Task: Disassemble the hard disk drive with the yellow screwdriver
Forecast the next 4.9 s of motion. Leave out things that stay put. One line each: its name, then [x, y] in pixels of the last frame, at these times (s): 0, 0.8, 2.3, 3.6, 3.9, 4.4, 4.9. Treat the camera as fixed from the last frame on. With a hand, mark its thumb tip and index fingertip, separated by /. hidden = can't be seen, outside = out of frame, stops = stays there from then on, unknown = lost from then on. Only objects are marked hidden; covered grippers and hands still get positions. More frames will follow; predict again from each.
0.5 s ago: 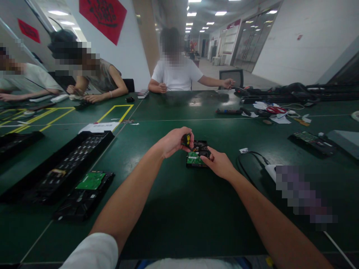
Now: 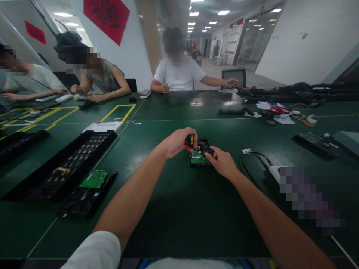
yellow and black screwdriver: [191, 140] [195, 146] [193, 144] [194, 146] [193, 144] stops
left hand: [195, 131]/[198, 140] [206, 136]/[201, 142] [202, 134]/[198, 138] [204, 138]/[202, 140] [200, 135]/[201, 140] stops

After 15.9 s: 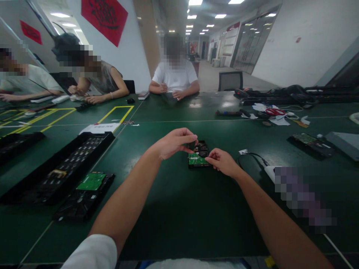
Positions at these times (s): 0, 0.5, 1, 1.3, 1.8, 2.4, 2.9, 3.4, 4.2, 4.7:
left hand: [199, 136]/[194, 138] [197, 135]/[192, 138] [199, 132]/[198, 137] [199, 131]/[199, 137] [202, 135]/[205, 136] [199, 134]/[196, 137] stops

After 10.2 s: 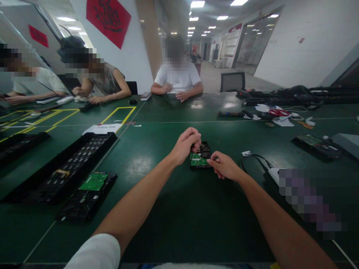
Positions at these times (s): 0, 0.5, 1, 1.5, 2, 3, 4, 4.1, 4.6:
yellow and black screwdriver: [193, 146] [192, 142] [192, 144] [191, 142] [191, 143] [193, 143] [195, 141] [195, 140] [191, 134]
left hand: [201, 135]/[196, 136] [197, 132]/[193, 135] [198, 133]/[197, 132] [196, 131]/[196, 137] [198, 133]/[197, 136] [197, 134]/[198, 138] [199, 132]/[203, 137] [200, 132]/[202, 135] [191, 125]/[194, 126]
right hand: [207, 160]/[211, 161] [207, 160]/[211, 161] [207, 160]/[211, 161] [208, 160]/[211, 161] [207, 160]/[211, 161] [208, 162]/[209, 163] [206, 163]/[205, 158] [206, 161]/[205, 156] [208, 160]/[206, 153]

